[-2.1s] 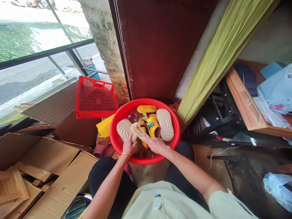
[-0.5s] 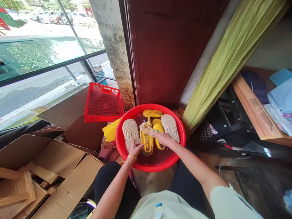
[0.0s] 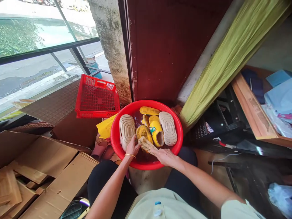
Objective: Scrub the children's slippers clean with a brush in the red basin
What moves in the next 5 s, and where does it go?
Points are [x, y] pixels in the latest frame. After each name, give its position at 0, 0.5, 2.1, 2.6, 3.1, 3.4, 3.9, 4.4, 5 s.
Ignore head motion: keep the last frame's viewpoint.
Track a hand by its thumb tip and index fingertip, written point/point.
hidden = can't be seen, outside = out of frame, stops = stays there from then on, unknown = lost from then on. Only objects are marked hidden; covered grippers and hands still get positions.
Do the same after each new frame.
scrubbing brush with pale bristles: [147, 145] [148, 138] [167, 121] [162, 119] [154, 138] [156, 137] [156, 132] [156, 127] [158, 121]
yellow slipper with ridged sole: [144, 136] [144, 138] [150, 146] stops
yellow slipper with green badge: [150, 111] [150, 111] [154, 107] [153, 122] [143, 143] [147, 139] [153, 139] [148, 137] [151, 134]
left hand: [139, 145]/[137, 134] [140, 144]/[139, 134] [150, 108]/[146, 108] [144, 116]/[142, 112] [146, 139]/[136, 130] [147, 147]/[140, 134] [149, 146]/[142, 131] [144, 147]/[138, 136] [147, 143]/[138, 129]
right hand: [157, 155]/[150, 148] [157, 148]/[150, 143] [169, 127]/[168, 122] [160, 130]/[165, 117] [153, 147]/[155, 138] [155, 145]/[157, 136] unknown

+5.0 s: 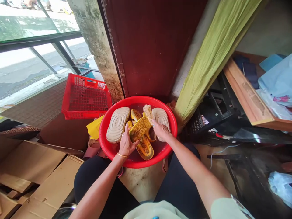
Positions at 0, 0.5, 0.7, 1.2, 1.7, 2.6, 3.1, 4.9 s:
scrubbing brush with pale bristles: [149, 116] [142, 117] [147, 115] [148, 118] [146, 113] [146, 113] [146, 113] [149, 112]
left hand: [138, 140]/[127, 125] [135, 142]/[131, 130] [135, 142]/[130, 130] [137, 144]/[131, 132] [135, 144]/[131, 132] [135, 144]/[131, 132] [135, 144]/[132, 132] [136, 137]/[127, 127]
right hand: [154, 129]/[152, 120] [149, 130]/[145, 121] [151, 128]/[148, 120] [151, 127]/[151, 119] [146, 126]/[151, 117] [146, 127]/[151, 117] [146, 127]/[151, 117] [150, 125]/[153, 117]

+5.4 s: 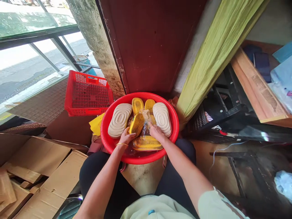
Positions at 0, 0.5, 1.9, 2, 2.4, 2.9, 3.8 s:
scrubbing brush with pale bristles: [147, 118] [141, 119] [131, 126] [132, 126] [141, 115] [131, 121] [139, 120]
left hand: [137, 133]/[132, 127] [134, 132]/[135, 128] [135, 132]/[138, 130] [134, 132]/[137, 130] [142, 139]/[141, 138] [134, 127]/[136, 128] [139, 131]/[137, 134]
right hand: [152, 130]/[150, 122] [146, 130]/[143, 123] [142, 137]/[138, 128] [142, 138]/[137, 129] [147, 129]/[145, 120] [143, 136]/[139, 126] [147, 132]/[143, 125]

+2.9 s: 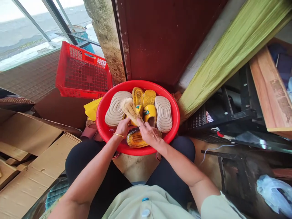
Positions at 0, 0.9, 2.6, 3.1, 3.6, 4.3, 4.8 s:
scrubbing brush with pale bristles: [130, 111] [139, 111] [153, 106] [146, 106] [130, 117] [136, 113] [144, 107]
yellow slipper with green badge: [136, 116] [135, 119] [140, 118] [135, 117] [135, 121] [135, 127] [125, 115]
left hand: [133, 118]/[135, 119] [138, 123]/[135, 125] [136, 116]/[137, 123] [135, 118]/[134, 119] unknown
right hand: [142, 128]/[138, 117] [146, 124]/[143, 116] [148, 119]/[152, 109] [145, 126]/[147, 113] [142, 130]/[135, 123] [146, 125]/[141, 118] unknown

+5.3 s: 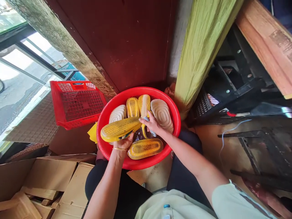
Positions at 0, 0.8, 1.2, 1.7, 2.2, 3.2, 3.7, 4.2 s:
scrubbing brush with pale bristles: [145, 108] [154, 100] [144, 110] [146, 114] [142, 125] [143, 112] [133, 122] [138, 114]
yellow slipper with green badge: [121, 129] [124, 109] [121, 112] stops
yellow slipper with teal insole: [126, 132] [126, 132] [133, 130] [129, 131] [136, 133] [133, 133] [130, 134] [133, 133]
left hand: [122, 129]/[123, 122] [120, 107]/[122, 107] [137, 141]/[131, 133] [125, 134]/[123, 130] [136, 140]/[132, 133] [130, 135]/[131, 133] [131, 135]/[134, 136] [133, 133]/[136, 134]
right hand: [141, 118]/[145, 111] [152, 110]/[155, 102] [151, 119]/[148, 112] [152, 124]/[148, 118] [149, 139]/[145, 129] [148, 124]/[145, 115] [145, 136]/[139, 127] [147, 131]/[143, 123]

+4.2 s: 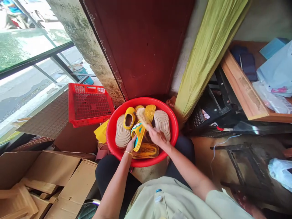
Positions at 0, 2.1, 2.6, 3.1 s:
scrubbing brush with pale bristles: [144, 120] [145, 130] [153, 122] [159, 122]
yellow slipper with teal insole: [138, 135] [131, 130] [129, 126] [137, 115]
left hand: [137, 136]/[139, 137] [132, 130]/[135, 128] [125, 125]/[129, 123] [134, 120]/[129, 117]
right hand: [150, 135]/[147, 127] [156, 142]/[150, 135] [158, 135]/[155, 128] [161, 133]/[161, 126]

